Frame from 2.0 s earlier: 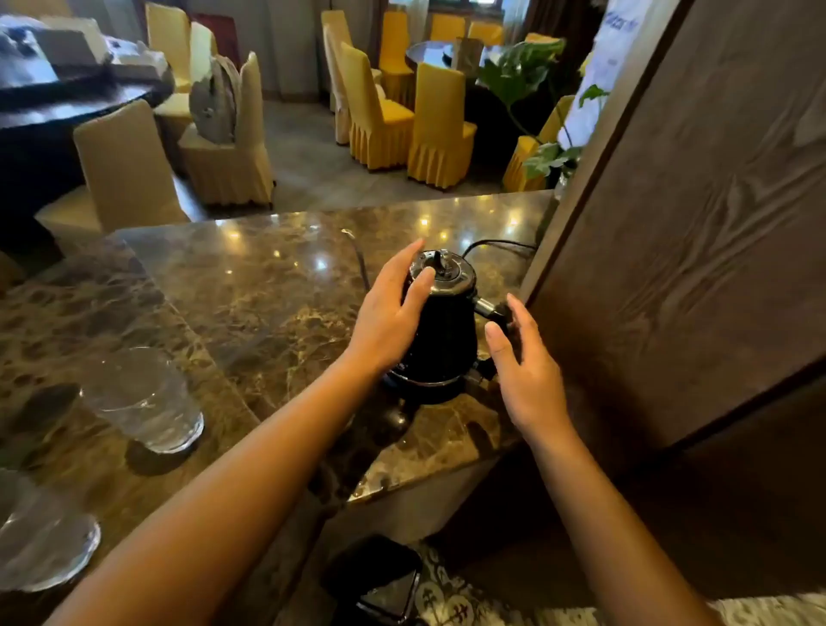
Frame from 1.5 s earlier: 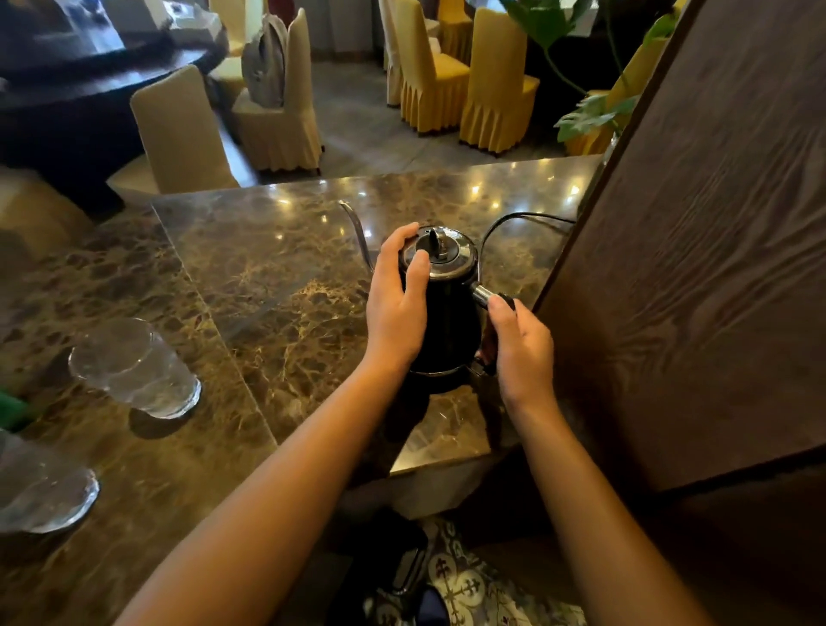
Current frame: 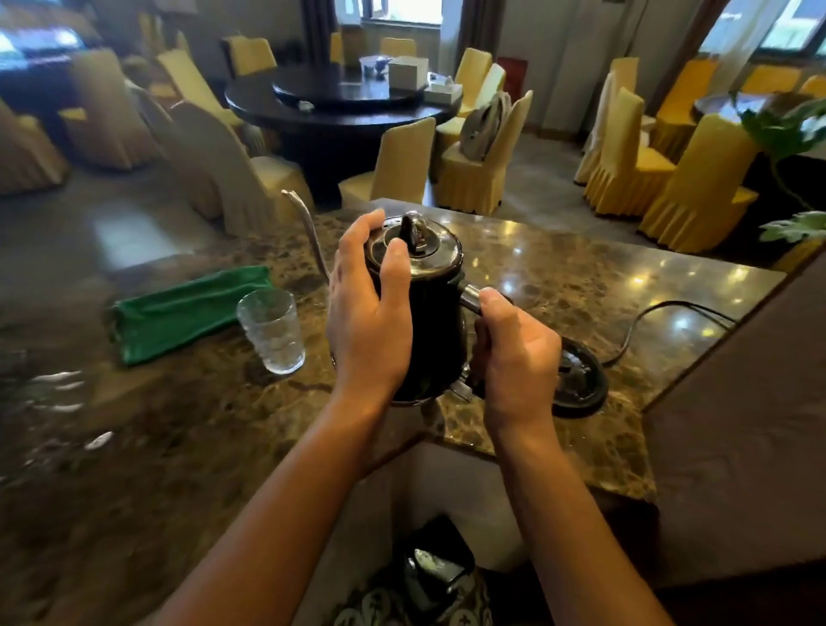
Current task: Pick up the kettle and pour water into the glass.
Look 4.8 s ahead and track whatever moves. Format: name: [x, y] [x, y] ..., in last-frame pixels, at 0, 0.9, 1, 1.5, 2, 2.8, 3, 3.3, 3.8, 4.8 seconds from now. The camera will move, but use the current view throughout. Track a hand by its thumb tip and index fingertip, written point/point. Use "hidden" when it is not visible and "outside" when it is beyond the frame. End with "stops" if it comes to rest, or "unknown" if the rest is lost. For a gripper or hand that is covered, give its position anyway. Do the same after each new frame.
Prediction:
black gooseneck kettle: [419, 316] [338, 347] [343, 343] [337, 344] [296, 383] [286, 447] [276, 456] [277, 463] [272, 466] [266, 441]
clear drinking glass: [272, 332] [272, 332] [272, 332] [267, 338] [210, 396] [191, 408] stops
left hand: [389, 241]/[377, 210] [240, 331]/[197, 298] [268, 338]/[213, 299] [289, 342]/[251, 308] [228, 411]/[191, 357] [201, 427]/[182, 375] stops
right hand: [486, 289]/[490, 349] [430, 322]/[412, 364] [431, 319]/[416, 359] [406, 304]/[404, 342] [376, 341]/[378, 390] [349, 399]/[374, 455] [341, 394]/[364, 455] [321, 402]/[371, 451] [303, 403]/[373, 458] [255, 352]/[351, 395]

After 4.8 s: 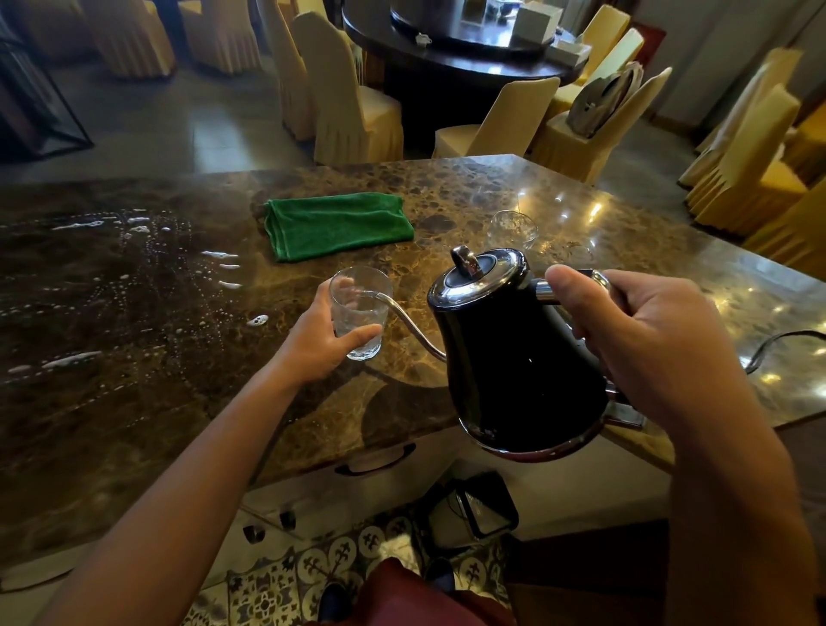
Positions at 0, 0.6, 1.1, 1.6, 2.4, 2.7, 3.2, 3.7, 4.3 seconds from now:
black gooseneck kettle: [514, 355] [509, 349] [509, 351] [508, 361] [494, 387] [524, 368] [631, 341] [680, 328] [681, 327]
clear drinking glass: [360, 311] [360, 311] [361, 312] [360, 312] [360, 311] [363, 311] [379, 308] stops
clear drinking glass: [511, 232] [511, 232] [511, 232] [511, 232] [511, 232] [511, 232] [511, 232] [511, 232] [513, 259]
left hand: [381, 330]/[352, 282] [383, 327]/[354, 285] [379, 330]/[352, 284] [378, 331]/[350, 284] [378, 331]/[352, 282] [381, 328]/[348, 276] [466, 303]/[431, 256] [530, 260]/[465, 213] [540, 265]/[502, 229]
right hand: [555, 270]/[592, 334] [548, 264]/[589, 328] [552, 267]/[594, 331] [564, 276]/[598, 353] [596, 376]/[581, 425] [629, 353]/[614, 402] [761, 334]/[711, 381] [808, 324]/[755, 365] [800, 326]/[774, 364]

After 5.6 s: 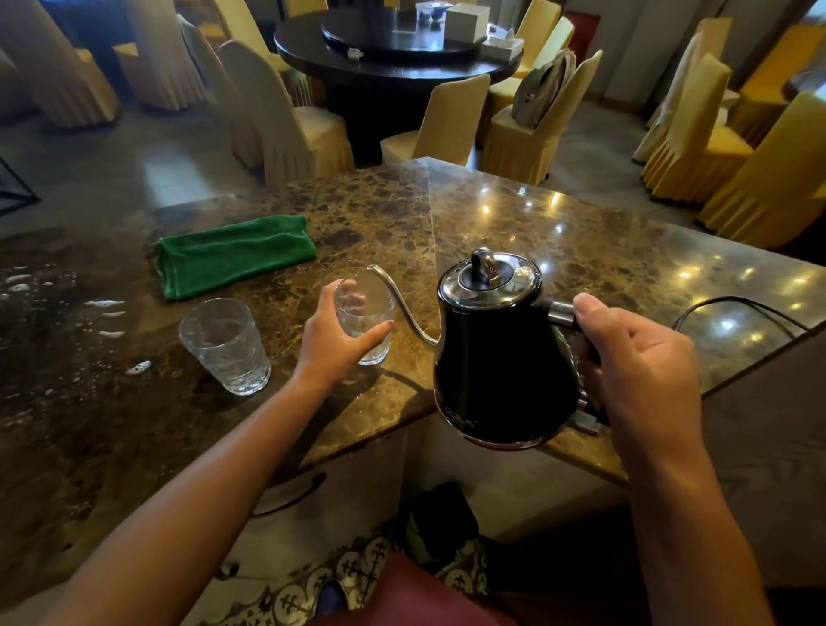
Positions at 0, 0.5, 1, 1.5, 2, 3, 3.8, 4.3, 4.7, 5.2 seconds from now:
black gooseneck kettle: [501, 354] [506, 371] [509, 369] [508, 356] [513, 344] [509, 364] [482, 398] [533, 374] [560, 363] [634, 316]
left hand: [394, 325]/[353, 284] [391, 327]/[352, 285] [393, 330]/[351, 286] [395, 330]/[350, 286] [392, 329]/[348, 287] [391, 329]/[349, 287] [388, 332]/[349, 290] [391, 330]/[349, 291] [394, 331]/[342, 285] [382, 347]/[335, 304]
right hand: [587, 298]/[589, 364] [575, 308]/[587, 371] [556, 296]/[588, 363] [535, 259]/[580, 338] [521, 236]/[571, 313] [545, 271]/[590, 345] [590, 367]/[574, 416] [685, 373]/[634, 413] [695, 355]/[663, 398] [758, 326]/[729, 363]

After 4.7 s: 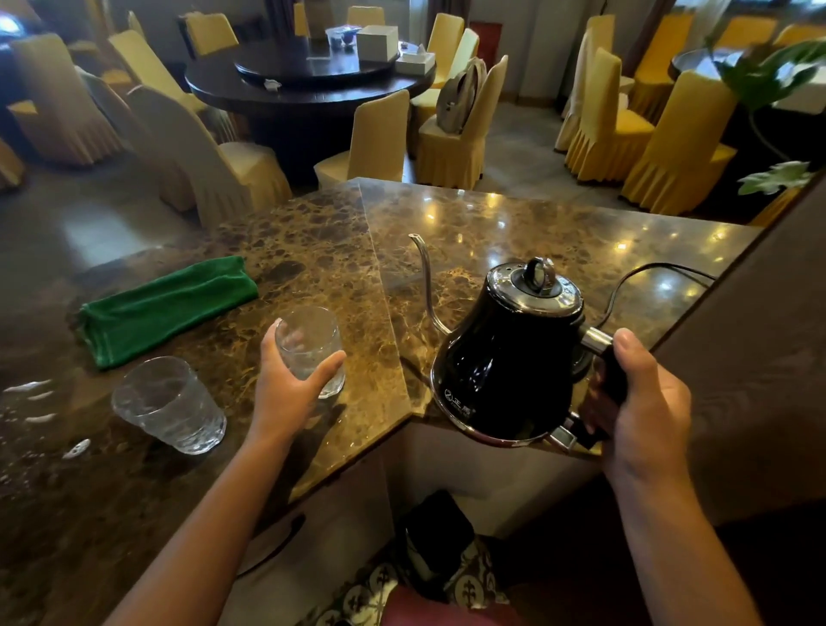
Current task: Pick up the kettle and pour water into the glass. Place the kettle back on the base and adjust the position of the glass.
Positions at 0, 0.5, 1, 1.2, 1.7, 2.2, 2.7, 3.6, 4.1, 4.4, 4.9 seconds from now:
black gooseneck kettle: [511, 355] [571, 298] [572, 306] [564, 306] [567, 301] [559, 295] [571, 322] stops
clear drinking glass: [170, 405] [170, 405] [170, 405] [170, 405] [170, 405] [170, 405] [170, 405] [170, 405] [170, 405] [170, 405] [192, 401]
left hand: [344, 357]/[286, 320] [336, 374]/[282, 340] [449, 383]/[416, 362] [498, 346]/[468, 318] [603, 238]/[570, 216] [592, 232]/[556, 209] [605, 268]/[571, 233] [493, 268]/[484, 237] [231, 361]/[211, 329] [182, 392]/[107, 363] [197, 403]/[140, 368]
right hand: [612, 329]/[594, 373] [662, 291]/[645, 329] [649, 293]/[627, 329] [641, 299]/[619, 333] [635, 290]/[612, 326] [633, 269]/[614, 310] [648, 310]/[625, 352] [531, 291]/[545, 264] [319, 353]/[353, 287] [273, 371]/[323, 299] [283, 367]/[342, 310]

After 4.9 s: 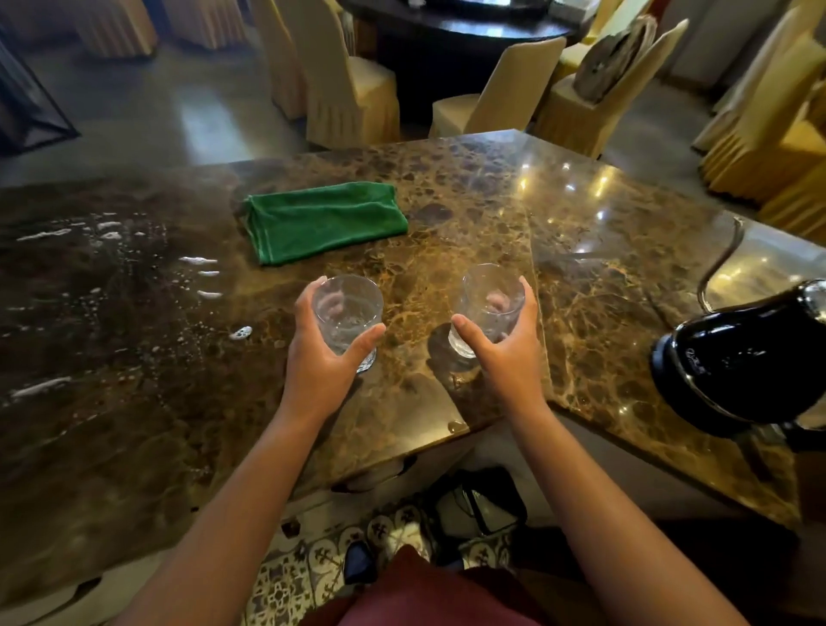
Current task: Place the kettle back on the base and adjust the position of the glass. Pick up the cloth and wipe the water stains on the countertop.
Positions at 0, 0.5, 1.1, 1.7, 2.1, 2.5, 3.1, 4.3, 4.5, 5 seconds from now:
clear drinking glass: [348, 321] [343, 316] [342, 318] [394, 284] [428, 248] [473, 197] [503, 194] [501, 201] stops
clear drinking glass: [487, 308] [486, 310] [490, 314] [518, 299] [538, 272] [564, 226] [582, 213] stops
left hand: [381, 331]/[329, 279] [378, 331]/[337, 281] [378, 330]/[342, 278] [428, 290]/[388, 238] [462, 253]/[419, 207] [501, 201]/[462, 164] [531, 199]/[493, 166] [476, 185]/[453, 154] [410, 194]/[388, 165] [271, 197]/[233, 169]
right hand: [456, 319]/[520, 278] [451, 321]/[492, 293] [459, 318]/[508, 280] [487, 296]/[546, 258] [508, 268]/[564, 233] [538, 220]/[588, 192] [558, 208]/[605, 183] [558, 183]/[606, 147] [496, 162]/[533, 112] [371, 174]/[388, 139]

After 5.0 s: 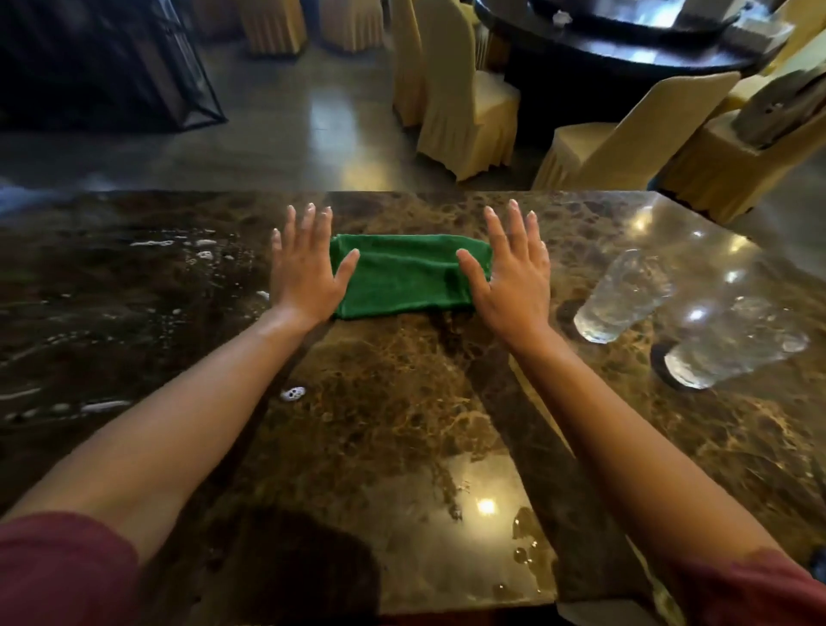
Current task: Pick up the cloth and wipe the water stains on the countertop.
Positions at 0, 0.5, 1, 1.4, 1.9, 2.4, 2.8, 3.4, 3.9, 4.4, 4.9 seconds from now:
green cloth: [407, 274] [400, 272] [397, 276] [393, 294] [364, 311] [275, 396] [284, 553] outside outside outside outside
left hand: [351, 252]/[320, 215] [358, 251]/[339, 227] [366, 260]/[351, 248] [366, 274]/[359, 264] [305, 252]/[302, 243] [211, 314]/[204, 310] [218, 466]/[224, 458] outside outside outside outside
right hand: [465, 250]/[493, 210] [439, 265]/[470, 245] [441, 274]/[465, 255] [439, 298]/[463, 280] [420, 306]/[418, 274] [362, 335]/[354, 303] [263, 480]/[248, 444] outside/[71, 588] outside/[55, 549] outside outside

